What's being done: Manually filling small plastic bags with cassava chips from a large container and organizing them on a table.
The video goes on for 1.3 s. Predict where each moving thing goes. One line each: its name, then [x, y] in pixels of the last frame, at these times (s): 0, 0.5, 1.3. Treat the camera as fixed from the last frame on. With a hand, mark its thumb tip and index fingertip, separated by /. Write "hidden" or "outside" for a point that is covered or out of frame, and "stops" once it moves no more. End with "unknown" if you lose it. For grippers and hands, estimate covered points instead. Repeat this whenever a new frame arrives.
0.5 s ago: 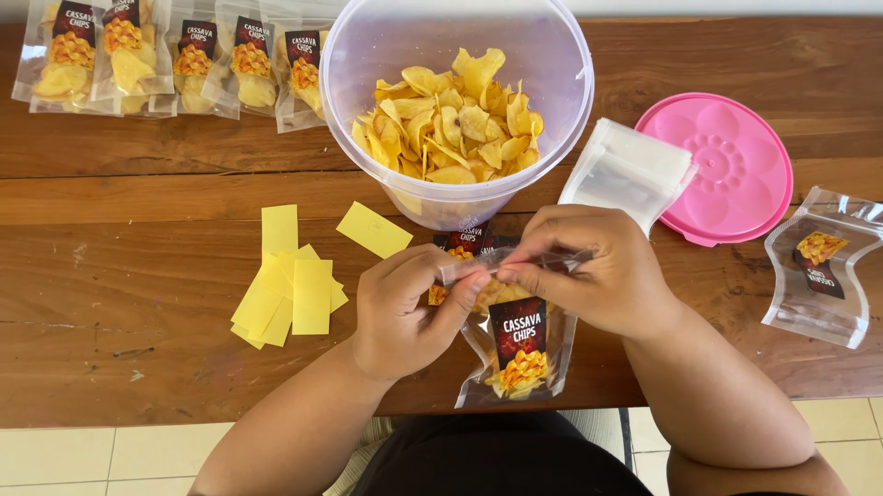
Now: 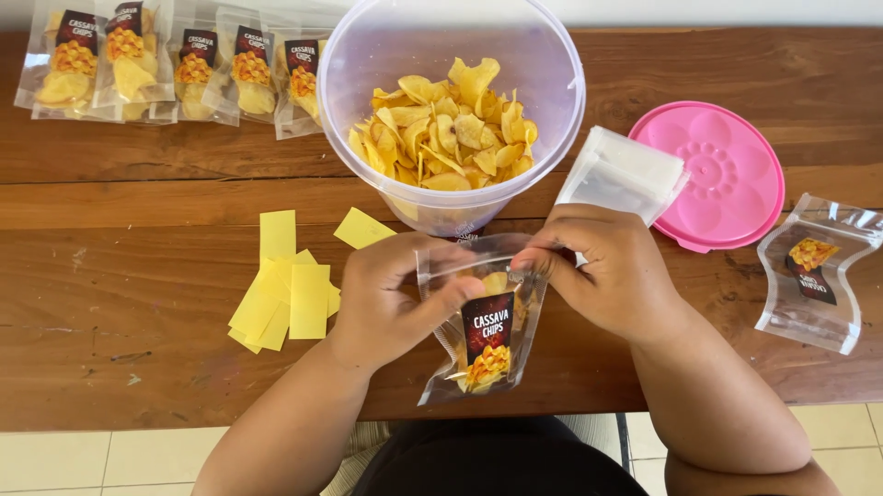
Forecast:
clear bag of cassava chips: [483, 324] [426, 282] [252, 266]
left hand: [470, 269]/[466, 265] [331, 235]/[393, 232] [213, 303]/[247, 283]
right hand: [513, 248]/[527, 265] [456, 370]/[445, 275] [311, 298]/[317, 252]

